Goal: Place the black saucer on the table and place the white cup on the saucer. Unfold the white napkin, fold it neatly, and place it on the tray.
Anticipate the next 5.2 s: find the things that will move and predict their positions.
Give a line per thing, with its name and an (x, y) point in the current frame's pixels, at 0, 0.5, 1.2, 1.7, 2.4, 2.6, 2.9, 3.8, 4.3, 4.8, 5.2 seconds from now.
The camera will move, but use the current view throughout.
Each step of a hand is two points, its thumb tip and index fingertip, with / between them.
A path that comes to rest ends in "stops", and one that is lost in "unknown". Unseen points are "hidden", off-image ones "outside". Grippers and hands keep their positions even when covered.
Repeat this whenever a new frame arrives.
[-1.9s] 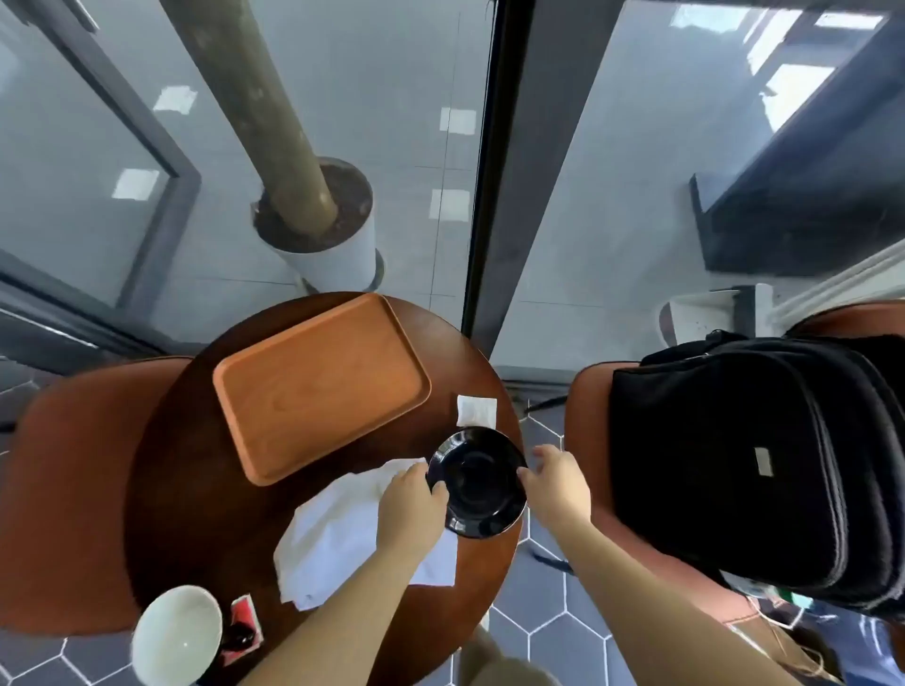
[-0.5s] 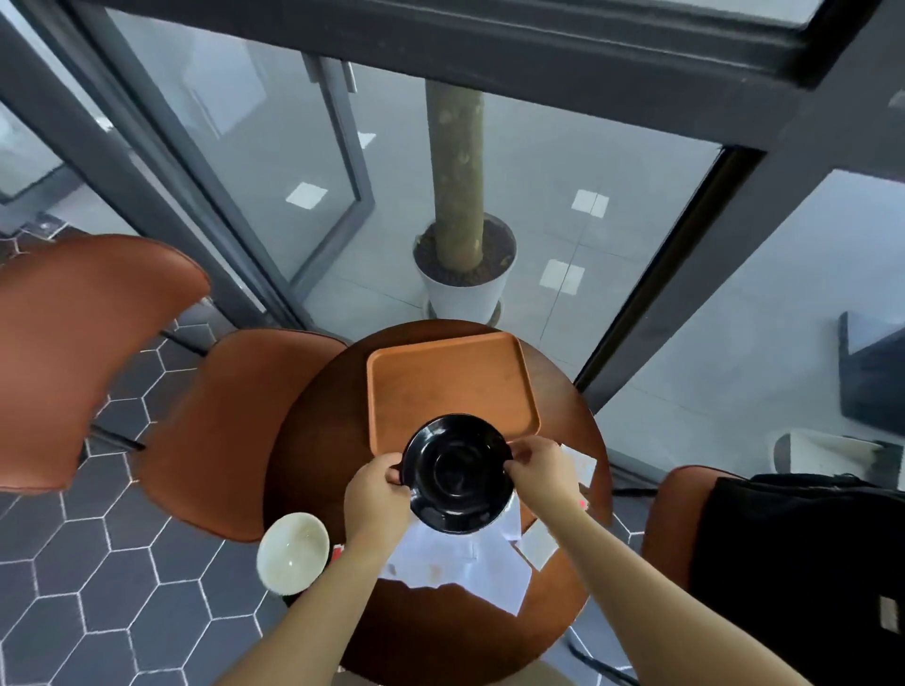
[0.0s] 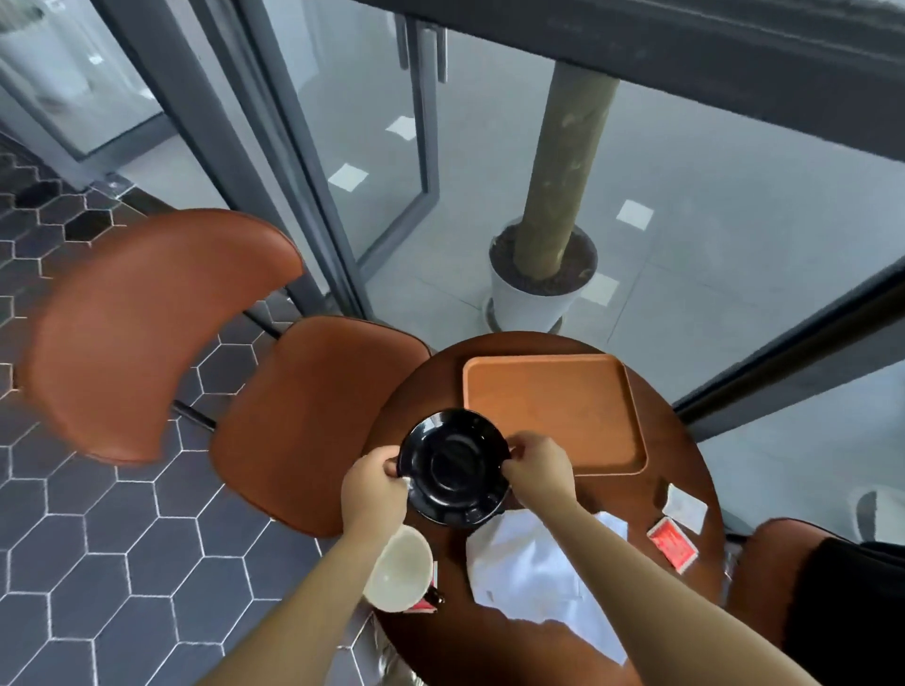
black saucer: (454, 467) (414, 443) (410, 433) stops
white cup with black handle: (399, 569) (399, 569) (399, 569) (399, 569) (399, 569) (399, 569) (397, 566) (450, 521) (426, 421) (418, 414) (416, 419)
left hand: (390, 478)/(402, 472) (359, 455)/(371, 454) (365, 475)/(365, 449) (389, 503)/(391, 491) (388, 501)/(388, 486) (386, 503)/(388, 486) (387, 503)/(389, 487) (401, 499)/(396, 479) stops
right hand: (510, 468)/(497, 446) (463, 438)/(453, 426) (419, 479)/(430, 433) (414, 479)/(433, 421) (451, 523)/(449, 513) (441, 579)/(441, 572) (418, 604)/(432, 603) (467, 565)/(465, 565) (442, 453)/(447, 469) (432, 442)/(437, 456) (429, 460)/(445, 452)

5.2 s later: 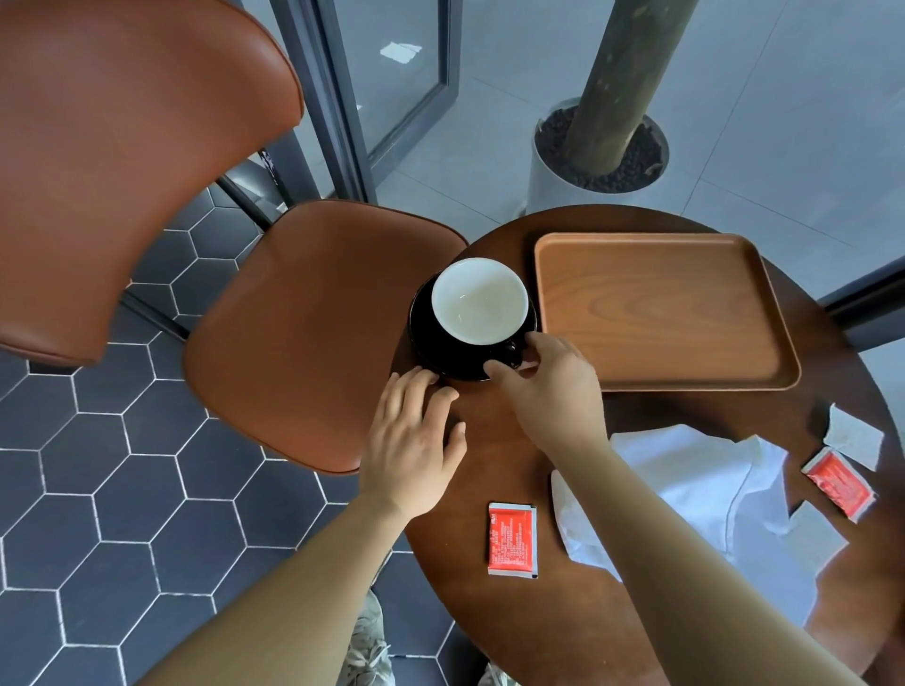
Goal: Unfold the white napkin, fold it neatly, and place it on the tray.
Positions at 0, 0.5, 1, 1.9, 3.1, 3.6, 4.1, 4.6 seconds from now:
left hand: (452, 420)/(444, 396) (452, 419)/(443, 395) (527, 372)/(496, 376) (489, 356)/(475, 372) (460, 353)/(450, 343) (454, 356)/(445, 341) (455, 358)/(443, 340) (442, 365)/(431, 341)
right hand: (505, 359)/(523, 351) (543, 466)/(566, 414) (548, 461)/(567, 413) stops

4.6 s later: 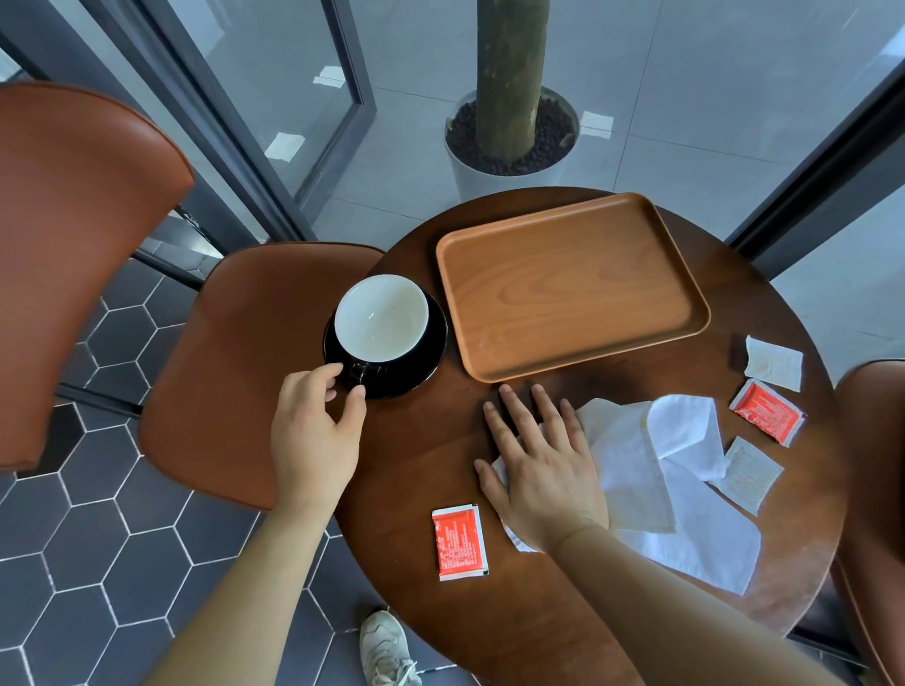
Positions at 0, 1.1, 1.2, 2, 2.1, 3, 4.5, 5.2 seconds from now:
white cloth napkin: (639, 478) (639, 478) (639, 478) (818, 497) outside outside (614, 386) (607, 370)
left hand: (354, 389)/(339, 369) (566, 510)/(524, 454) (573, 505)/(533, 454) (623, 388)/(634, 385) (760, 234)/(716, 301) (514, 196)/(513, 187) (537, 275)/(528, 288) (520, 294)/(505, 290)
right hand: (478, 455)/(494, 405) (680, 467)/(689, 447) (658, 486)/(672, 472) outside unknown

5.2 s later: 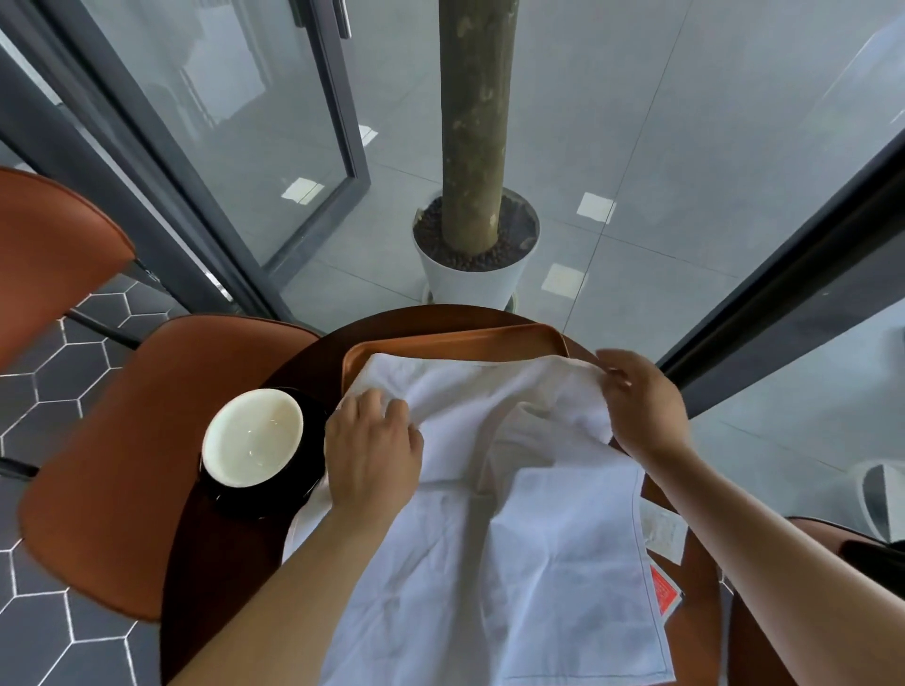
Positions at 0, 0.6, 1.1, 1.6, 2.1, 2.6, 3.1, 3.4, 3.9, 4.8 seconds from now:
white cloth napkin: (484, 516) (480, 514) (488, 509) (483, 526) (467, 543) (472, 552) (501, 617) (492, 641) (490, 614) (487, 583)
left hand: (406, 423)/(396, 414) (411, 439)/(388, 425) (401, 453)/(381, 439) (340, 584)/(327, 549) outside outside outside outside outside/(436, 666) outside/(446, 618)
right hand: (610, 379)/(595, 368) (601, 376)/(602, 387) (609, 398)/(593, 389) (609, 519)/(605, 486) (683, 677)/(687, 685) (679, 666)/(692, 685) outside outside (690, 635)/(682, 636) (630, 400)/(624, 396)

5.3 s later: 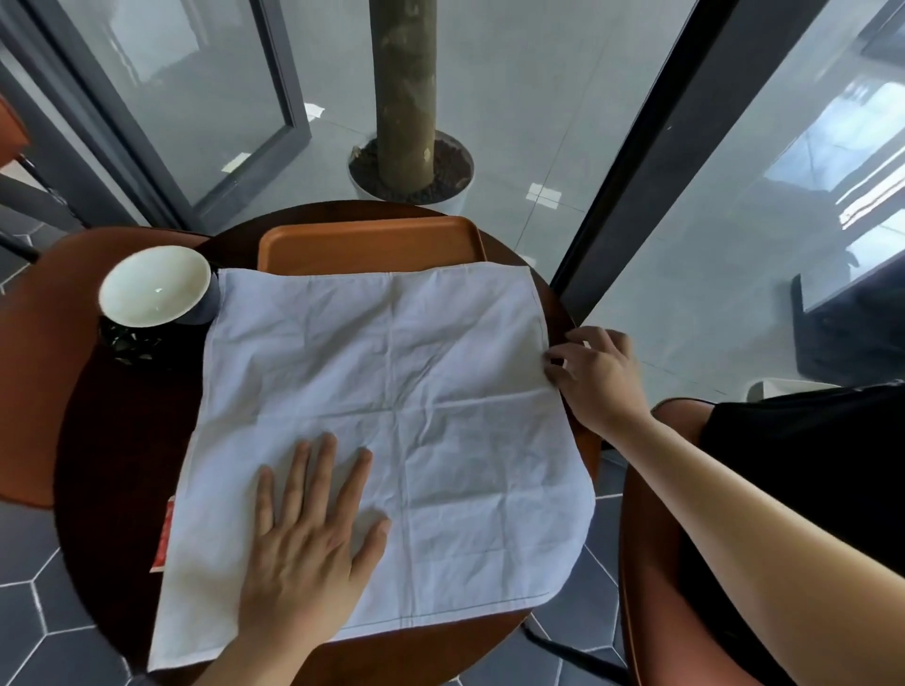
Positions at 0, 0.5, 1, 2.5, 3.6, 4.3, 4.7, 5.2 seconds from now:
white cloth napkin: (393, 436) (390, 436) (391, 440) (392, 437) (372, 449) (390, 415) (391, 383) (391, 393)
left hand: (375, 521)/(353, 455) (375, 522)/(355, 455) (363, 522)/(340, 464) (140, 637)/(164, 617) (54, 666)/(68, 646) (140, 373)/(150, 352) (181, 301)/(191, 294) (190, 309)/(212, 304)
right hand: (550, 364)/(551, 354) (544, 335)/(553, 323) (581, 468)/(576, 451) (624, 565)/(597, 537) (650, 492)/(646, 499) (584, 365)/(580, 367) (547, 302)/(550, 317) (542, 313)/(546, 318)

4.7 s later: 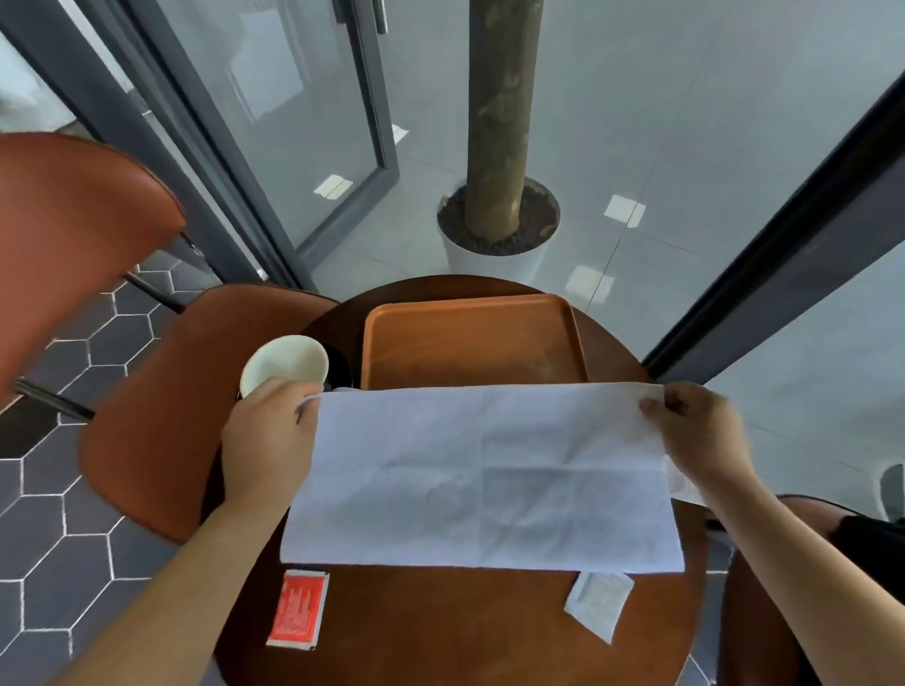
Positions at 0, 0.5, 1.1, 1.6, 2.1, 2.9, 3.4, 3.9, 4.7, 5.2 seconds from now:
white cloth napkin: (484, 475) (481, 481) (479, 480) (479, 477) (475, 504) (462, 526) (464, 547) (507, 554) (566, 535) (560, 529)
left hand: (307, 399)/(314, 391) (311, 400)/(329, 395) (299, 537)/(282, 529) (295, 532)/(282, 545) (266, 561)/(257, 554) (264, 592)/(264, 584) (289, 597)/(291, 582) (445, 614)/(438, 591) (684, 628)/(694, 616) (690, 642)/(676, 615)
right hand: (649, 404)/(653, 423) (642, 411)/(646, 415) (646, 532)/(644, 519) (658, 539)/(663, 534) (669, 576)/(689, 549) (466, 520)/(471, 481) (408, 488)/(410, 502) (398, 444)/(416, 456) (617, 450)/(618, 469) (646, 473)/(648, 467)

